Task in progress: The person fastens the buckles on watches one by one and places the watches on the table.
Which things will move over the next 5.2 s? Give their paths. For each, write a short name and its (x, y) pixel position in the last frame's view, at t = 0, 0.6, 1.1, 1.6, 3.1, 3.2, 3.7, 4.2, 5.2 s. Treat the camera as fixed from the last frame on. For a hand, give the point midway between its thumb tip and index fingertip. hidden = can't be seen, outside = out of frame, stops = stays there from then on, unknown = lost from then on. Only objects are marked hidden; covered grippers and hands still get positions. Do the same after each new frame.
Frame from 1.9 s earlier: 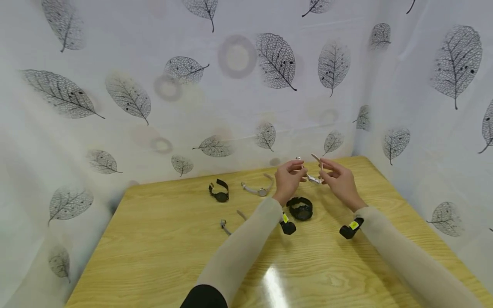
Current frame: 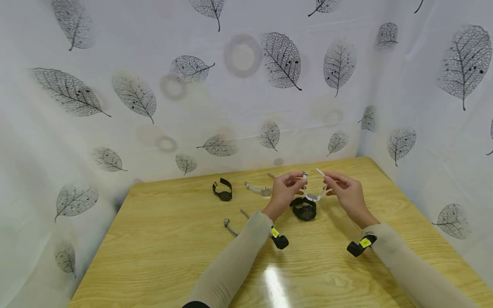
white strap watch with square face: (312, 197) (310, 198) (302, 199) (300, 201) (299, 202) (299, 202) (299, 201) (300, 198) (296, 197)
left hand: (306, 177) (306, 177) (300, 175) (302, 183) (307, 188) (307, 187) (305, 182) (300, 179) (303, 183)
right hand: (325, 176) (322, 180) (318, 182) (314, 185) (310, 186) (311, 186) (309, 186) (308, 184) (308, 181)

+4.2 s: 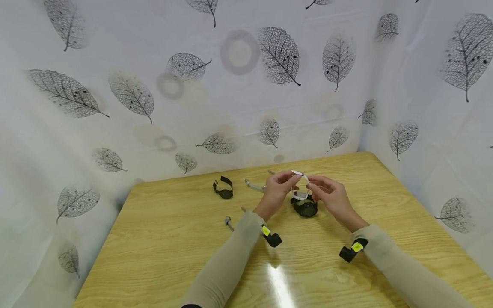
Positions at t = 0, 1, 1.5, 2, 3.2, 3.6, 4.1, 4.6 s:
right hand: (309, 181) (309, 178) (296, 175) (300, 170) (311, 169) (310, 169) (307, 171) (305, 174)

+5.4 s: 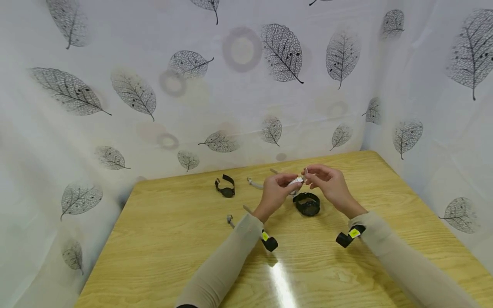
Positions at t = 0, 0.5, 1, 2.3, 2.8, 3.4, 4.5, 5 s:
left hand: (300, 180) (297, 178) (296, 181) (295, 182) (295, 182) (295, 181) (292, 176) (289, 184)
right hand: (306, 172) (306, 174) (303, 180) (299, 179) (299, 180) (296, 182) (297, 177) (297, 172)

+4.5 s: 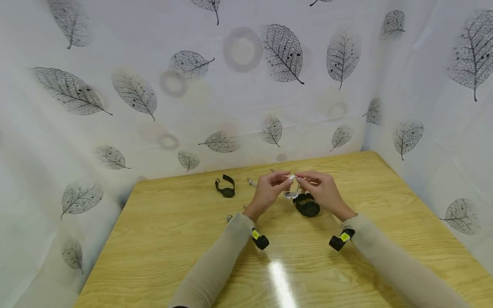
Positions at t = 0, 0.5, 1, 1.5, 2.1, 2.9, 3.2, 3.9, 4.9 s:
white strap watch with square face: (291, 193) (293, 190) (295, 185) (297, 182) (306, 177) (313, 179) stops
left hand: (292, 177) (289, 184) (290, 178) (294, 175) (304, 172) (310, 178) (311, 179) (313, 178) (302, 169)
right hand: (297, 178) (297, 173) (300, 170) (304, 177) (311, 171) (315, 175) (315, 176) (317, 176) (316, 168)

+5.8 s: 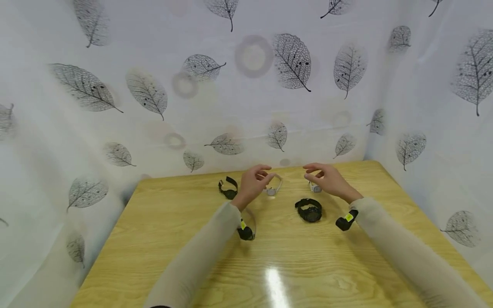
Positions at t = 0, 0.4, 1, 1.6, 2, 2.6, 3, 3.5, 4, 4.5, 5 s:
left hand: (273, 172) (265, 173) (259, 177) (263, 183) (263, 185) (262, 184) (262, 184) (263, 178) (263, 174) stops
right hand: (304, 172) (294, 171) (281, 176) (276, 181) (275, 184) (275, 185) (275, 182) (275, 173) (273, 170) (277, 166) (280, 167)

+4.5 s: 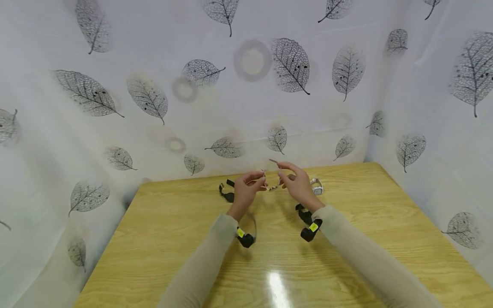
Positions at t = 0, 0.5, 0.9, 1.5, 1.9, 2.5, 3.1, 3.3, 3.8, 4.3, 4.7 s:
pale strap watch with round face: (273, 188) (274, 190) (274, 192) (272, 194) (272, 197) (271, 198) (273, 199) (272, 201) (271, 202) (271, 204) (269, 200)
right hand: (277, 168) (280, 170) (280, 168) (281, 172) (278, 177) (276, 180) (275, 181) (274, 181) (273, 184) stops

